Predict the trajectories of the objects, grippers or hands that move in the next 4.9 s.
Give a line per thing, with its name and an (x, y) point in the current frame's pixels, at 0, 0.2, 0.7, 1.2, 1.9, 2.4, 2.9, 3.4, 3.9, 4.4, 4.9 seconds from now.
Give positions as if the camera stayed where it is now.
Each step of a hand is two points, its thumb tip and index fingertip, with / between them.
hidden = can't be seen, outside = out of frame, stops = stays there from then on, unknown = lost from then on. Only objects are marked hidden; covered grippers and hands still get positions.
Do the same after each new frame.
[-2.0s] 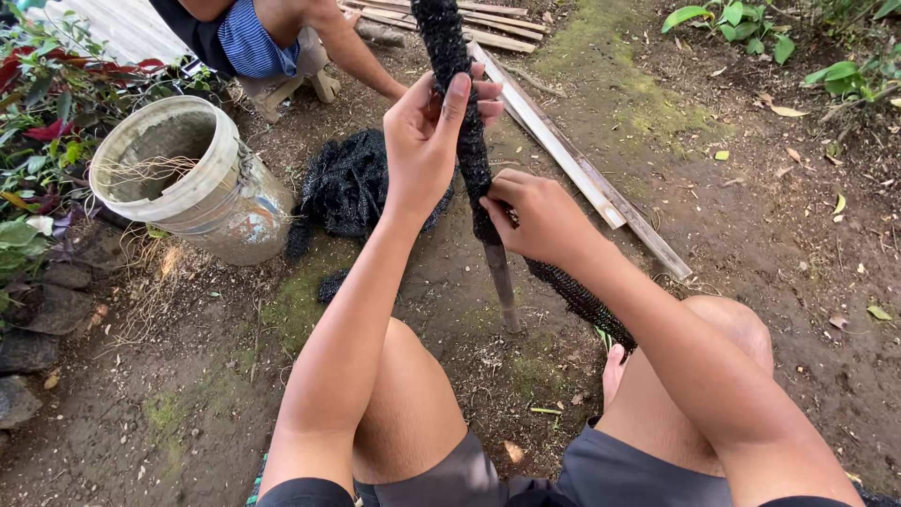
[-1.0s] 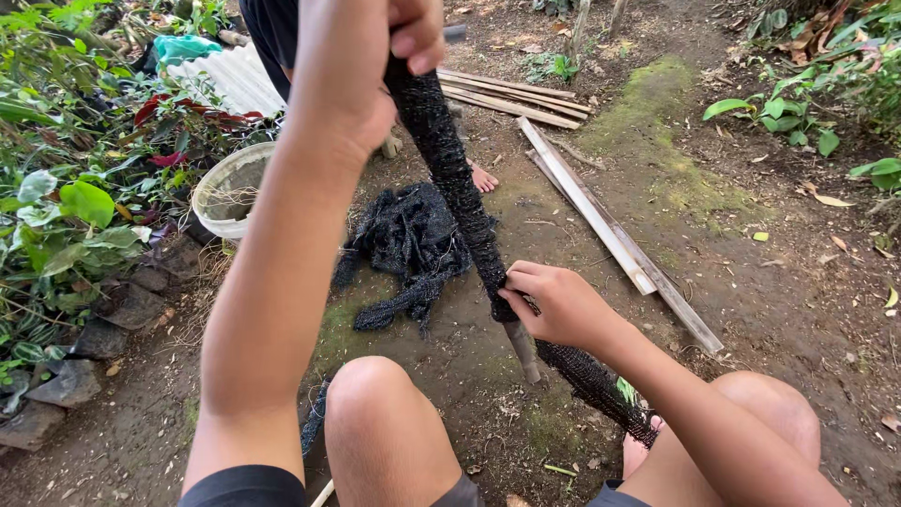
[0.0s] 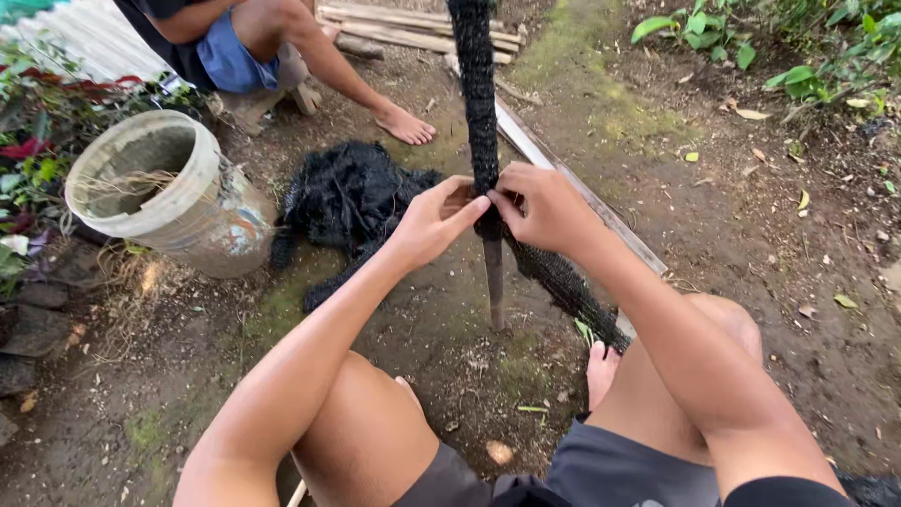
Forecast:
bamboo stick wrapped in black netting: (483, 155) (485, 149) (466, 179) (451, 183) (436, 189) (431, 192) (432, 191) (435, 190) (440, 192) (447, 197) (448, 207)
black mesh netting strip: (556, 277) (559, 278) (557, 298) (538, 283) (529, 310) (524, 277) (518, 267) (521, 268) (522, 262) (524, 264) (510, 273)
left hand: (493, 193)/(485, 173) (495, 193)/(496, 167) (481, 185)/(486, 177) (462, 161)/(469, 159) (443, 151)/(457, 153) (435, 158)/(449, 164) (437, 158)/(451, 163) (442, 154)/(455, 159) (447, 157)/(460, 162) (450, 156)/(464, 164) (441, 150)/(453, 173)
right hand: (493, 199)/(495, 192) (494, 194)/(498, 188) (485, 219)/(486, 211) (467, 208)/(473, 204) (452, 235)/(456, 229) (467, 200)/(468, 197) (462, 193)/(471, 196) (460, 200)/(474, 198) (465, 185)/(470, 185) (466, 190)/(474, 187) (460, 209)/(470, 204)

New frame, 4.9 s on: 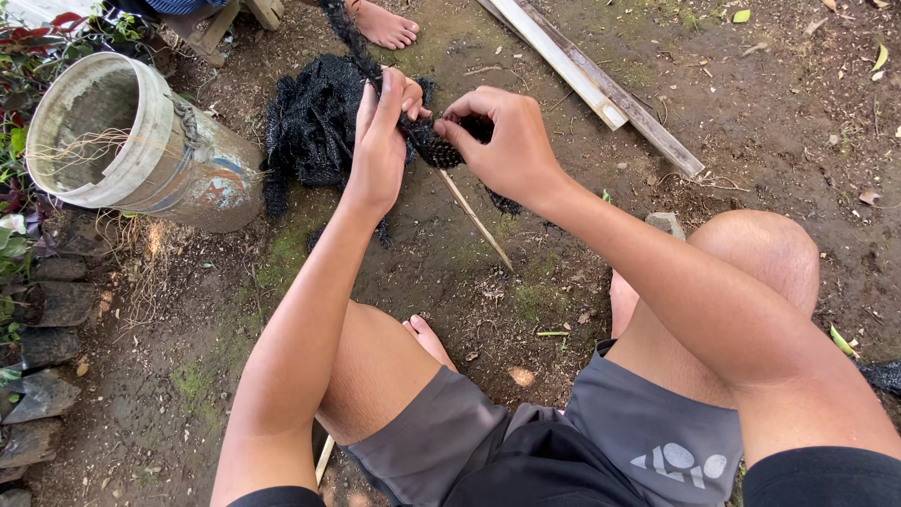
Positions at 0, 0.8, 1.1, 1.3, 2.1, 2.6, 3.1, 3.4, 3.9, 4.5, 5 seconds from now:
bamboo stick wrapped in black netting: (404, 120) (402, 131) (402, 127) (405, 125) (394, 116) (399, 122) (401, 124) (400, 118) (408, 112) (418, 127) (418, 131)
black mesh netting strip: (500, 197) (450, 193) (460, 215) (464, 207) (518, 211) (527, 208) (529, 212) (525, 214) (531, 210) (528, 199) (527, 218)
left hand: (379, 37)/(403, 70) (373, 63)/(399, 61) (372, 59)/(395, 60) (377, 51)/(401, 58) (373, 37)/(404, 49) (373, 36)/(409, 55) (369, 35)/(407, 51) (364, 9)/(404, 34) outside/(423, 28) (407, 32)/(427, 51) (389, 41)/(420, 16)
right hand: (427, 121)/(440, 113) (416, 187)/(439, 186) (424, 165)/(447, 166) (429, 151)/(454, 152) (435, 131)/(449, 130) (447, 132)/(460, 130) (440, 128)/(450, 125) (431, 124)/(441, 122) (443, 122)/(452, 116) (450, 122)/(461, 113) (441, 141)/(451, 132)

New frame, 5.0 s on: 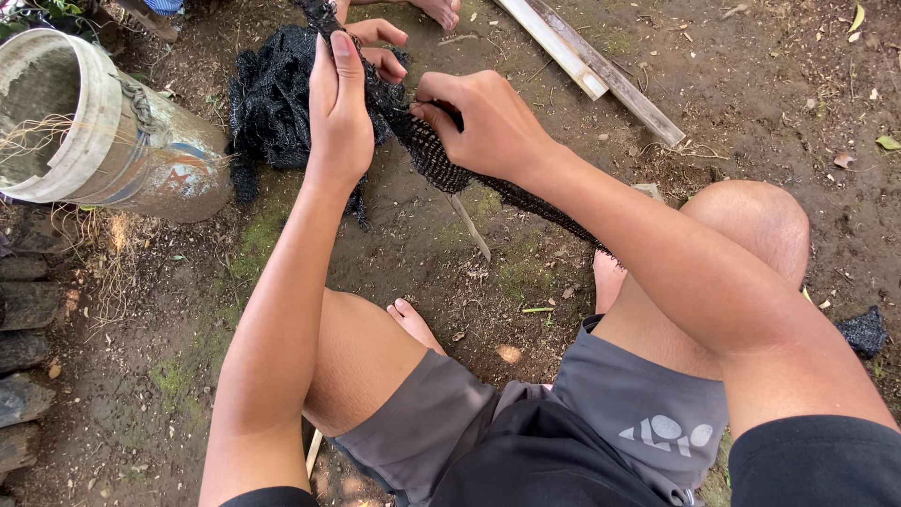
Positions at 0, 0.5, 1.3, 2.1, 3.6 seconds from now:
bamboo stick wrapped in black netting: (384, 101) (393, 100) (392, 100) (378, 110) (395, 125)
left hand: outside outside (332, 0)/(406, 11) outside/(366, 17) (358, 18)/(425, 35)
right hand: (412, 113)/(422, 103) (405, 106)/(411, 97) (417, 108)/(421, 96) (395, 120)/(401, 109) (428, 147)/(433, 142)

